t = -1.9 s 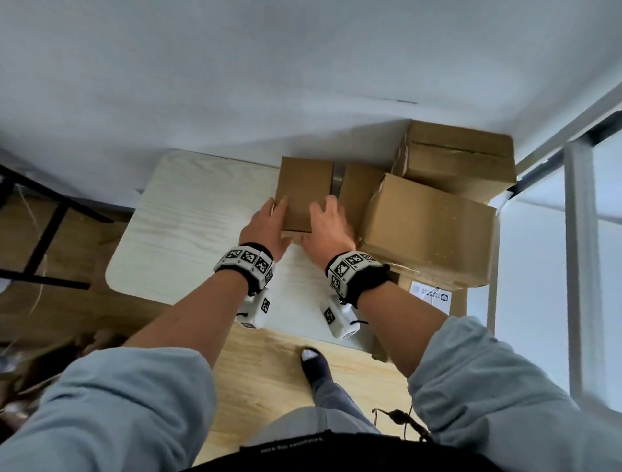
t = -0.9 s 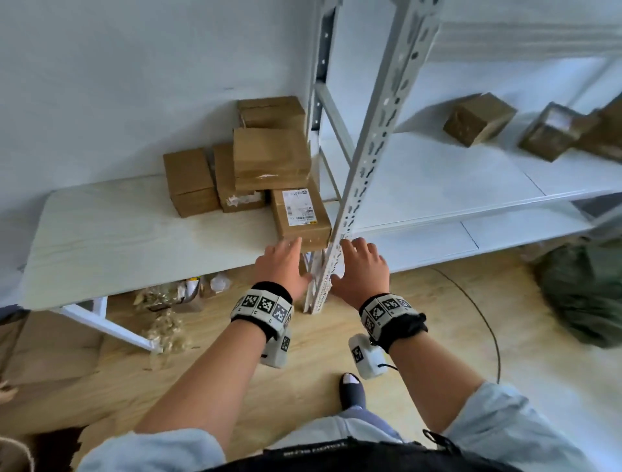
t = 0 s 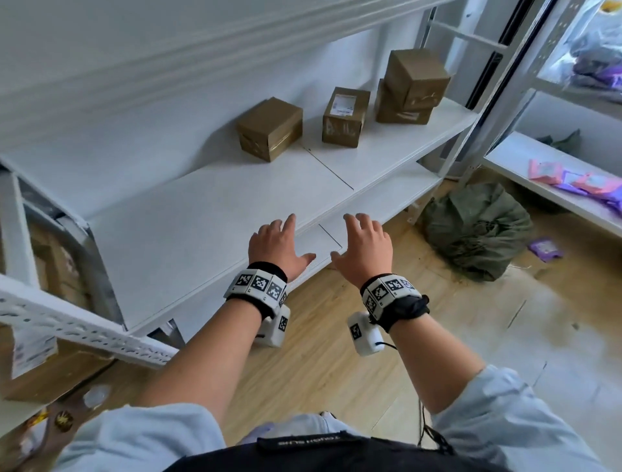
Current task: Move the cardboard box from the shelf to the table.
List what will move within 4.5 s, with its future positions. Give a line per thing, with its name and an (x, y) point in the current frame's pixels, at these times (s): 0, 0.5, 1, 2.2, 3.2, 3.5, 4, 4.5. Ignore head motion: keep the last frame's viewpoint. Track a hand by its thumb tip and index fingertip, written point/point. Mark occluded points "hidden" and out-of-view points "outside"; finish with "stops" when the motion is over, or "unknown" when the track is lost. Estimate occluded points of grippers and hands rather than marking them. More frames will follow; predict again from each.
wide taped cardboard box: (269, 128) (269, 128) (269, 128) (292, 146) (255, 294) (149, 382) outside outside
left hand: (314, 251)/(290, 213) (316, 177)/(293, 150) (286, 145)/(259, 122) (290, 159)/(271, 138) (235, 314)/(217, 308) (102, 432)/(93, 419) outside outside
right hand: (335, 254)/(348, 223) (332, 180)/(342, 155) (303, 138)/(304, 118) (309, 155)/(324, 134) (290, 322)/(292, 273) (196, 405)/(194, 346) outside outside

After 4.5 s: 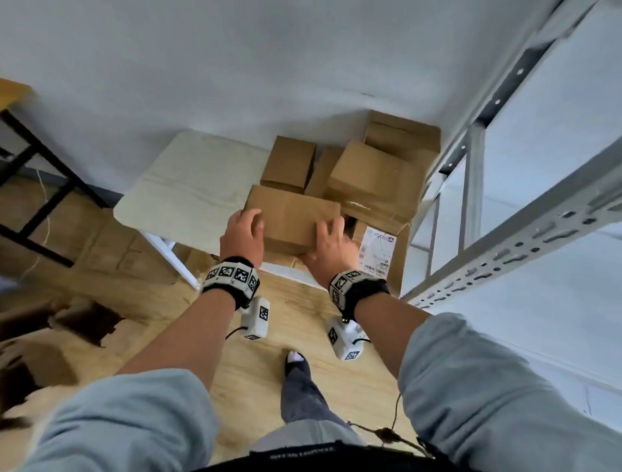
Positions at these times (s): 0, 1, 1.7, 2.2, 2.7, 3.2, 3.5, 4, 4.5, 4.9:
left hand: (258, 218)/(258, 208) (285, 260)/(276, 231) (468, 445)/(492, 393) outside outside outside outside outside outside outside
right hand: (299, 256)/(322, 228) (302, 279)/(325, 249) outside outside outside outside outside outside outside outside

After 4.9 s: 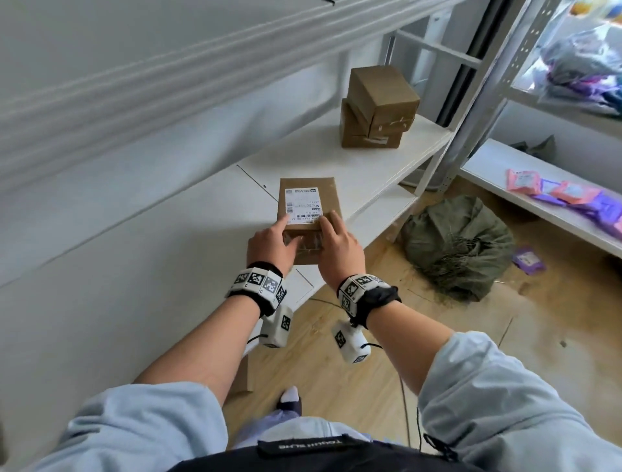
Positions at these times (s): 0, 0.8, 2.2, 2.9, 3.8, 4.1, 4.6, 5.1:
narrow cardboard box with white label: (308, 216) (232, 450) outside outside outside stops
left hand: (300, 236)/(290, 212) outside outside outside outside outside (341, 448)/(316, 360) (394, 267)/(380, 208)
right hand: (322, 250)/(319, 223) outside/(253, 463) outside outside outside outside (360, 445)/(395, 391) (412, 274)/(442, 234)

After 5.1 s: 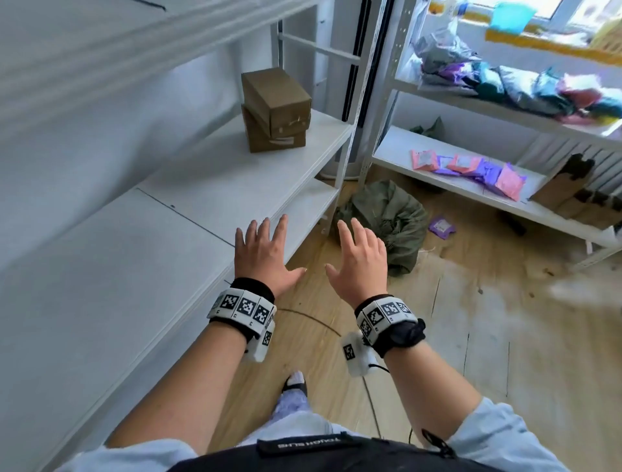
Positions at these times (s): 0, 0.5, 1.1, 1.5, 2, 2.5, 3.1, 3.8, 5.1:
plain oblong cardboard box: (276, 100) (276, 100) (283, 103) (286, 105) (281, 110) (266, 175) (238, 411) outside hidden
left hand: (307, 265)/(282, 211) (304, 161)/(277, 120) (293, 120)/(265, 91) (286, 123)/(265, 92) (282, 150)/(266, 109) (280, 224)/(247, 177) (265, 457)/(203, 405) outside unknown
right hand: (326, 268)/(344, 224) (315, 165)/(329, 129) (301, 121)/(297, 88) (297, 122)/(290, 90) (295, 143)/(296, 109) (286, 222)/(288, 175) (281, 443)/(266, 375) outside outside

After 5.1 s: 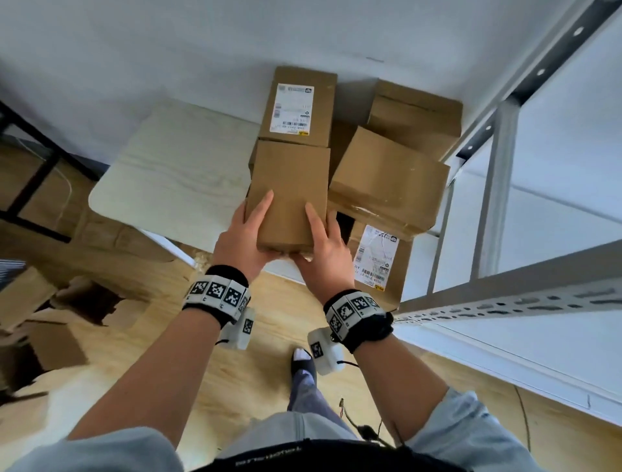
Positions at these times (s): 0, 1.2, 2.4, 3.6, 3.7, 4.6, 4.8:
plain oblong cardboard box: (290, 197) (287, 209) stops
left hand: (284, 253)/(267, 192) outside outside outside outside outside outside
right hand: (292, 256)/(310, 207) outside outside outside outside outside outside

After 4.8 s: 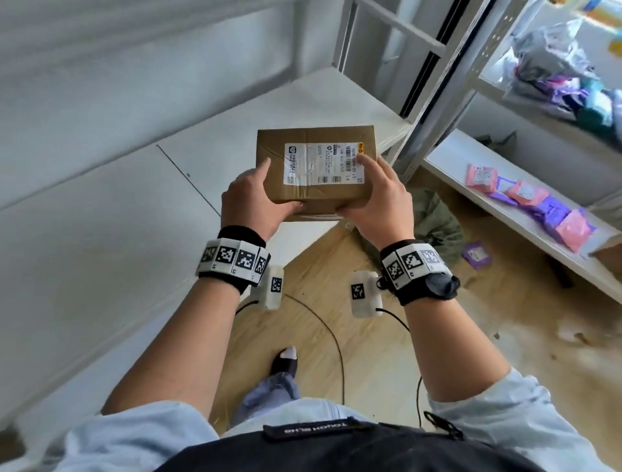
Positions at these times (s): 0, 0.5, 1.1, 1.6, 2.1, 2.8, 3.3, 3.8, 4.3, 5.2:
wide cardboard box with white label: (317, 170) (193, 357) outside hidden hidden outside hidden outside stops
left hand: (302, 205)/(264, 158) (181, 444)/(89, 394) outside unknown
right hand: (339, 209)/(360, 159) (240, 416)/(248, 335) outside unknown

